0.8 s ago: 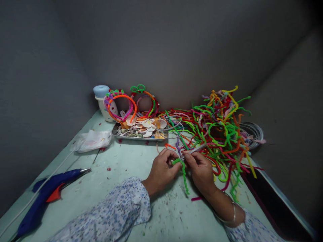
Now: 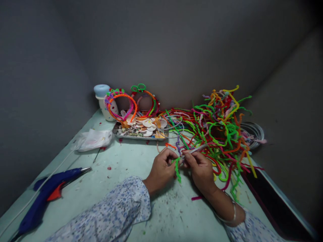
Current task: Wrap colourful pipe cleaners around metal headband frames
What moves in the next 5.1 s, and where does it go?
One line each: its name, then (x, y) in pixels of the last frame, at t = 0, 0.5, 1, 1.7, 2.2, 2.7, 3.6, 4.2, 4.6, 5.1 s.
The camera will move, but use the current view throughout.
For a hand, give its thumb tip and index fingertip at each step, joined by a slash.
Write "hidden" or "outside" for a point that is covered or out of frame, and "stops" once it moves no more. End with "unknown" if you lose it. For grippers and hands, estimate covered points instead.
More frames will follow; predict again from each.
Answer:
green pipe cleaner: (177, 169) (172, 155) (171, 154) (170, 150) (171, 149) (173, 150) (171, 147) (176, 146) (179, 147) (185, 146)
left hand: (182, 162)/(177, 162) (185, 161)/(179, 162) (185, 161)/(181, 162) (183, 160)/(183, 159) (183, 158)/(181, 160) (180, 157)/(179, 158) (180, 159)/(179, 156) (180, 159)/(180, 158) (179, 159)/(181, 160) (179, 161)/(181, 162)
right hand: (186, 154)/(182, 156) (185, 154)/(182, 157) (185, 154)/(183, 158) (185, 154)/(183, 158) (185, 154)/(183, 158) (186, 153)/(182, 154) (185, 154)/(181, 157) (185, 154)/(182, 159) (185, 154)/(185, 165) (184, 154)/(185, 164)

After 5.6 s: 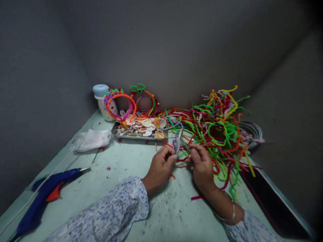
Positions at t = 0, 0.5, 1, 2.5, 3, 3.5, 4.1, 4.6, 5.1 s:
pale headband frame with purple pipe cleaner: (177, 151) (181, 152) stops
green pipe cleaner: (185, 153) (191, 157) (188, 162) (192, 167) (193, 172) (194, 173) (190, 173) (189, 170) (187, 164)
left hand: (176, 156)/(175, 159) (180, 158)/(178, 161) (183, 159)/(180, 158) (181, 156)/(181, 158) (183, 160)/(182, 163) (181, 162)/(182, 164) (180, 164)/(180, 166) (181, 163)/(179, 159) (182, 160)/(178, 159)
right hand: (192, 149)/(190, 147) (205, 145)/(193, 144) (193, 152)/(188, 148) (186, 154)/(183, 154) (183, 153)/(184, 161) (182, 154)/(185, 163) (183, 155)/(184, 164) (184, 153)/(185, 162) (184, 153)/(184, 159)

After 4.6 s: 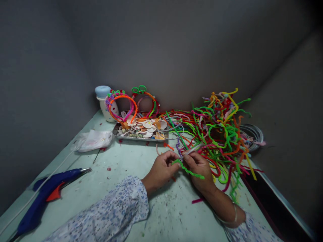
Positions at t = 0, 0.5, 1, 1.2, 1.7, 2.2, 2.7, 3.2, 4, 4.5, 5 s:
green pipe cleaner: (189, 172) (187, 167) (181, 152) (179, 149) (177, 149) (178, 148) (176, 146) (176, 145) (176, 145) (178, 145) (180, 147)
left hand: (181, 165)/(179, 161) (182, 162)/(178, 161) (183, 163)/(177, 161) (184, 163)/(177, 163) (183, 163)/(177, 164) (184, 162)/(177, 162) (183, 160)/(176, 162) (181, 158)/(176, 161) (180, 157)/(175, 162) (180, 156)/(176, 163) (178, 160)/(177, 158)
right hand: (184, 155)/(185, 164) (184, 155)/(184, 161) (184, 155)/(185, 163) (184, 155)/(184, 164) (184, 155)/(184, 164) (185, 156)/(183, 161) (186, 156)/(183, 156) (187, 155)/(186, 158) (187, 155)/(185, 157) (186, 155)/(184, 158) (189, 152)/(187, 158)

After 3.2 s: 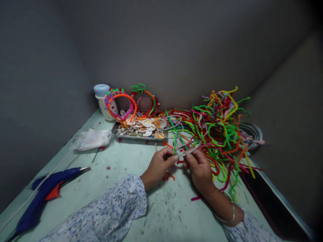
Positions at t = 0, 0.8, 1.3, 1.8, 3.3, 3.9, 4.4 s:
green pipe cleaner: (175, 144) (176, 144) (177, 144) (179, 146) (178, 152) stops
left hand: (181, 157)/(175, 159) (180, 156)/(175, 161) (180, 154)/(175, 161) (178, 159)/(177, 156) stops

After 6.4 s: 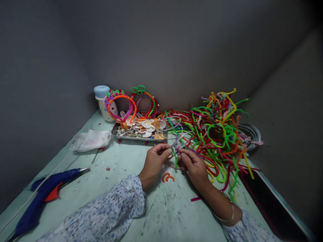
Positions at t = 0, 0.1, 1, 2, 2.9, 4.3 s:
pale headband frame with purple pipe cleaner: (176, 148) (177, 149) (182, 156) stops
green pipe cleaner: (176, 157) (176, 159) (178, 169) (178, 173) (177, 174) (175, 162)
left hand: (174, 150)/(172, 149) (175, 152)/(173, 150) (182, 161)/(180, 159) (180, 158)/(178, 165) (181, 158)/(177, 166) (176, 159)/(178, 157)
right hand: (181, 154)/(177, 151) (181, 154)/(178, 151) (186, 153)/(182, 157) stops

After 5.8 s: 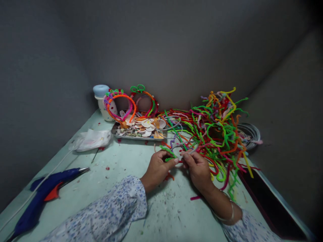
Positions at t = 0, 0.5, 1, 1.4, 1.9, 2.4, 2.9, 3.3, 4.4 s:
green pipe cleaner: (169, 151) (171, 149) (173, 148) (173, 148) stops

